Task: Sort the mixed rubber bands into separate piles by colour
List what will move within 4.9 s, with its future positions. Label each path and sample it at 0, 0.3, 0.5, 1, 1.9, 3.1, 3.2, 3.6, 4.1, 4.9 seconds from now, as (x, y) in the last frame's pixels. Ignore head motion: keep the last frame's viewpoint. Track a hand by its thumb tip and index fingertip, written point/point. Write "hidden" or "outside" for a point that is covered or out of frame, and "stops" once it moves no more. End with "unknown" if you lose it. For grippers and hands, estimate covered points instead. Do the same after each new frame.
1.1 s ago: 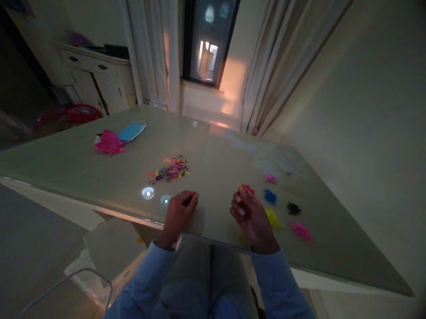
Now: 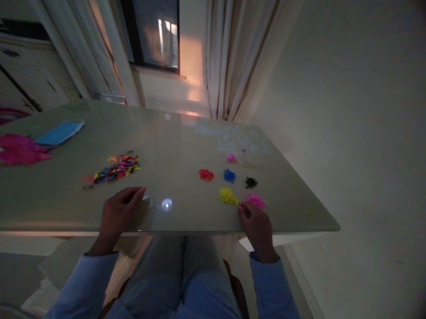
black rubber band: hidden hidden hidden hidden hidden (235, 170) (247, 175) (254, 179) hidden hidden
left hand: (145, 190)/(143, 192) (145, 190)/(144, 192) (145, 189)/(145, 191) (141, 185)/(143, 183) (127, 166)/(131, 169) (234, 171)/(231, 176) (243, 173)/(242, 177) (250, 178)/(249, 182) (239, 169)/(240, 172) (149, 189)/(157, 186)
right hand: (240, 206)/(237, 207) (237, 204)/(236, 208) (225, 208)/(223, 212) (184, 201)/(184, 207) (186, 205)/(185, 211) (187, 208)/(186, 213) (188, 210)/(186, 214) (185, 209)/(181, 204) (185, 216)/(184, 217) (183, 202)/(182, 204)

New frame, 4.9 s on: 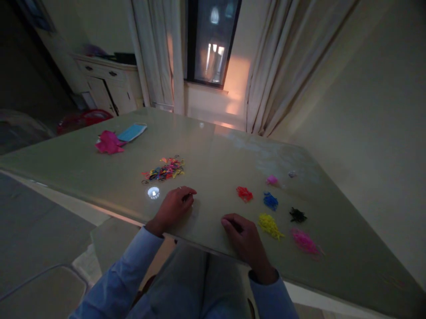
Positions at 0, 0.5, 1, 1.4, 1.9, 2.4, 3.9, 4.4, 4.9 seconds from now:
yellow rubber band: hidden (181, 173) (186, 171) (193, 168) (226, 191) (275, 225) hidden hidden hidden
left hand: (192, 197)/(198, 195) (188, 196)/(195, 194) (187, 195)/(194, 194) (187, 193)/(193, 192) (187, 191)/(190, 190) (187, 191)/(188, 189) (183, 188)/(186, 187) (174, 180)/(176, 180) (171, 175)/(173, 177)
right hand: (224, 220)/(221, 221) (189, 178)/(188, 175) (189, 170)/(188, 173) (193, 170)/(196, 178) (228, 195)/(226, 196) (276, 224)/(272, 229) (218, 214)/(214, 218) (220, 216)/(217, 220) (221, 217)/(217, 220)

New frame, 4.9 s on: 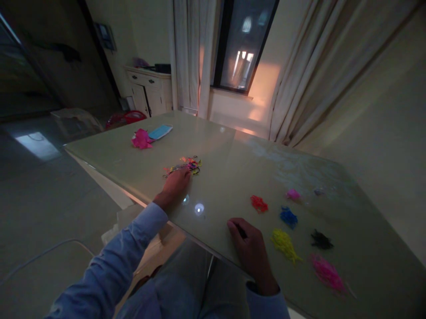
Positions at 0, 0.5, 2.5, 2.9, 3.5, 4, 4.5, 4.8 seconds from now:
yellow rubber band: hidden (197, 174) (291, 235) hidden hidden hidden hidden hidden
left hand: (189, 174)/(190, 176) (196, 177)/(192, 181) (289, 238)/(290, 243) (275, 225)/(274, 232) (198, 237)/(193, 235) (171, 226)/(176, 222) (183, 198)/(189, 203) (184, 189)/(188, 192)

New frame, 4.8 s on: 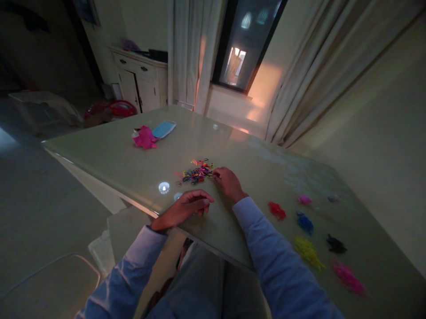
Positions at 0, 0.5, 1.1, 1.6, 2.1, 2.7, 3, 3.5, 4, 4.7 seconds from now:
black rubber band: (211, 175) (219, 176) (254, 185) (348, 235) (373, 256) (348, 246) hidden hidden hidden hidden
left hand: (210, 200)/(212, 203) (209, 199)/(211, 200) (213, 200)/(212, 200) (231, 204)/(227, 203) (247, 214)/(242, 211) (245, 211)/(239, 209) (246, 212)/(240, 209) (244, 210)/(244, 210) (199, 190)/(200, 185) (176, 184)/(179, 185)
right hand: (214, 176)/(211, 176) (215, 175)/(212, 177) (255, 189)/(250, 194) (344, 239)/(334, 244) (375, 255)/(367, 260) (353, 248)/(343, 246) (355, 249)/(345, 246) (253, 230)/(248, 232) (256, 227)/(250, 228) (256, 226)/(251, 227)

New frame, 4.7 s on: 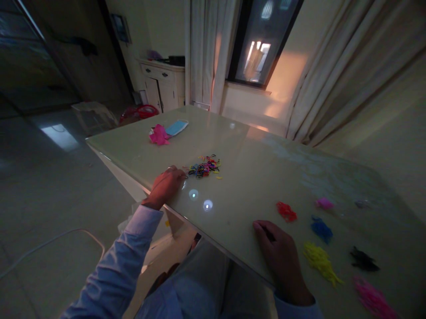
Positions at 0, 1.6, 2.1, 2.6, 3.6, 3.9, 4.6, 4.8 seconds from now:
black rubber band: hidden (381, 248) (361, 252) hidden hidden hidden hidden hidden
yellow rubber band: (219, 178) (219, 178) (219, 178) (219, 178) (219, 178) (219, 178) (223, 175) (231, 177)
left hand: (182, 176)/(186, 178) (383, 244)/(376, 247) (354, 244)/(355, 252) (340, 217)/(348, 218) (223, 190)/(221, 198) (222, 189)/(219, 197) stops

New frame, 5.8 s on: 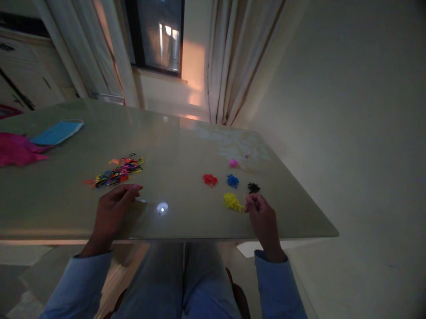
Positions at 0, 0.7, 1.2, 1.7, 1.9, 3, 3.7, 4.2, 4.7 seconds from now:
black rubber band: hidden hidden hidden hidden hidden hidden (160, 179) (224, 181) (255, 181)
left hand: (139, 187)/(141, 191) (138, 186)/(141, 189) (142, 187)/(143, 193) (108, 181)/(107, 180) (103, 185)/(104, 183) (106, 174)/(106, 180) (160, 180)/(158, 189) (222, 182)/(218, 187) (250, 180)/(252, 182)
right hand: (247, 197)/(245, 202) (242, 198)/(239, 201) (197, 207)/(195, 211) (201, 207)/(199, 211) (201, 207)/(200, 211) (202, 208)/(201, 212) (203, 208)/(200, 214) (203, 208)/(199, 213) (203, 213)/(199, 216)

